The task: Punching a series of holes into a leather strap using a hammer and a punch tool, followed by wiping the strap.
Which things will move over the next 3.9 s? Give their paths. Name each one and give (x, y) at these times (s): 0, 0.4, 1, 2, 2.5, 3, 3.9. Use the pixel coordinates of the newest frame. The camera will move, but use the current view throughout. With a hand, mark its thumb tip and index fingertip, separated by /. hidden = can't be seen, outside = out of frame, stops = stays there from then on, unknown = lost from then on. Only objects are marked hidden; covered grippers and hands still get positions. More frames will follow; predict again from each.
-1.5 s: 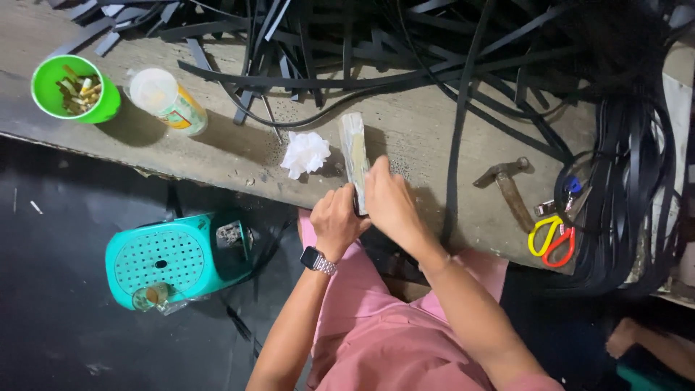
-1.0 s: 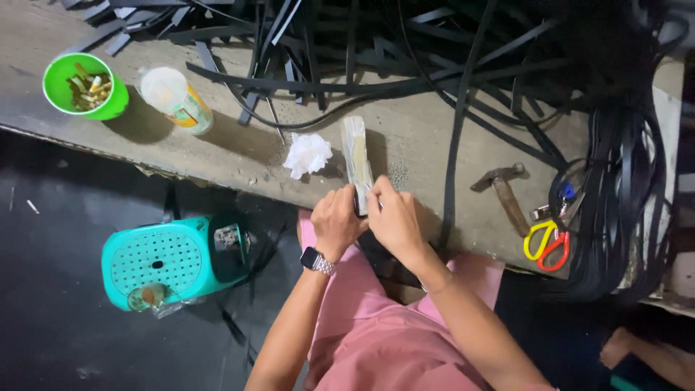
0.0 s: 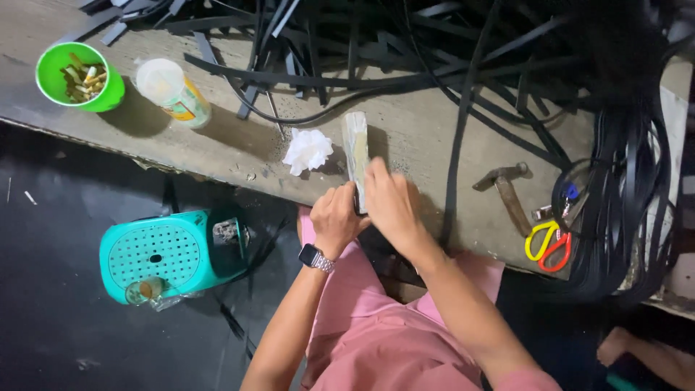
crumpled white tissue: (307, 150) (307, 150) (315, 146) (439, 222) (459, 230) (468, 244) (443, 243)
thin metal punch tool: hidden hidden (386, 171) (458, 222) (494, 247) (497, 251) (502, 258)
left hand: (383, 216)/(352, 189) (380, 212)/(352, 190) (332, 167)/(314, 156) (436, 220)/(437, 212) (453, 232)/(454, 216) (466, 240)/(471, 242) (436, 233)/(444, 223)
right hand: (368, 180)/(371, 182) (367, 175)/(371, 176) (396, 183)/(390, 175) (460, 247)/(461, 253) (506, 260)/(495, 253) (490, 265)/(488, 260) (515, 271)/(501, 265)

